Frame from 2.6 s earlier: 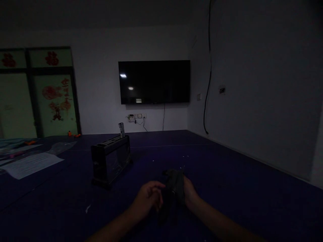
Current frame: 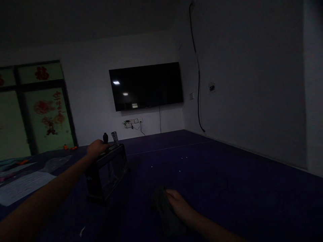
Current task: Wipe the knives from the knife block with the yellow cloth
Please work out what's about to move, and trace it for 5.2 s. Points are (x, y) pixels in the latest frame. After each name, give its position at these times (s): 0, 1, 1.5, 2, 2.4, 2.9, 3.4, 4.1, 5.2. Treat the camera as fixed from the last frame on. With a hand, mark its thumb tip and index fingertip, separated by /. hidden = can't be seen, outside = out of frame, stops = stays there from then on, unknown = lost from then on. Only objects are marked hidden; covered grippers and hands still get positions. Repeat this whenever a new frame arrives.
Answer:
black-handled knife: (106, 142) (106, 142) (106, 142) (106, 133) (130, 126) (155, 129) (190, 124) (191, 131) (187, 132)
yellow and grey cloth: (167, 210) (164, 217) (158, 220) (162, 222) stops
black knife block: (107, 172) (106, 171) (107, 167) (109, 162) (127, 160) (155, 161) (195, 153) (197, 158) (191, 160)
left hand: (110, 146)/(106, 150) (97, 156)/(81, 162) unknown
right hand: (160, 192)/(159, 203) (157, 202)/(160, 215) (157, 225)/(151, 220) (157, 191)/(150, 178) (154, 141)/(159, 131) (176, 141)/(174, 133) (201, 139)/(219, 134) (200, 145)/(220, 141) (156, 152)/(156, 150)

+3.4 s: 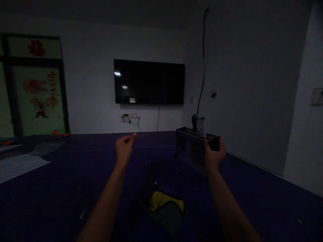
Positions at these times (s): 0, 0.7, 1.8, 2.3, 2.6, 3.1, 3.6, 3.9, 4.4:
yellow and grey cloth: (166, 210) (166, 210) (166, 210) (166, 210) (166, 206) (231, 167) (219, 189) (217, 190) (232, 197)
black knife block: (197, 152) (198, 157) (205, 158) stops
left hand: (136, 134)/(136, 138) (136, 135)/(135, 143) (149, 140)/(148, 146) (147, 138)/(146, 145) (147, 138)/(145, 146) (146, 137)/(146, 145) (147, 137)/(146, 145) (147, 137)/(146, 146) (165, 148)/(163, 159)
right hand: (204, 140)/(220, 138) (202, 145)/(219, 145) (162, 148)/(162, 146) (154, 199)/(149, 192) (161, 195)/(154, 190) (227, 142)/(220, 139) (211, 164)/(210, 163) (210, 165)/(210, 165) (169, 140)/(158, 143)

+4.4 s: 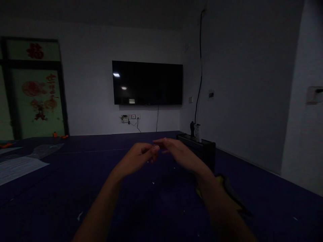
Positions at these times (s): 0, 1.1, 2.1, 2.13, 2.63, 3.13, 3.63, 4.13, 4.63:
black-handled knife: (192, 131) (192, 131) (192, 131) (192, 131) (192, 131) (192, 131) (192, 131) (180, 124) (151, 123)
black knife block: (197, 155) (197, 155) (197, 155) (197, 155) (197, 155) (197, 155) (194, 157) (180, 151) (149, 158)
left hand: (160, 148)/(158, 159) (177, 162)/(174, 170) (153, 140)/(151, 148) (149, 138)/(147, 145) (94, 124)/(97, 132) (94, 126)/(95, 134) (95, 124)/(98, 134) (105, 123)/(110, 132) (132, 131)/(129, 126)
right hand: (163, 140)/(153, 143) (158, 142)/(148, 157) (168, 133)/(164, 141) (171, 132)/(166, 139) (213, 134)/(221, 131) (198, 140)/(217, 139) (198, 142)/(212, 138) (193, 134)/(198, 130) (174, 134)/(169, 130)

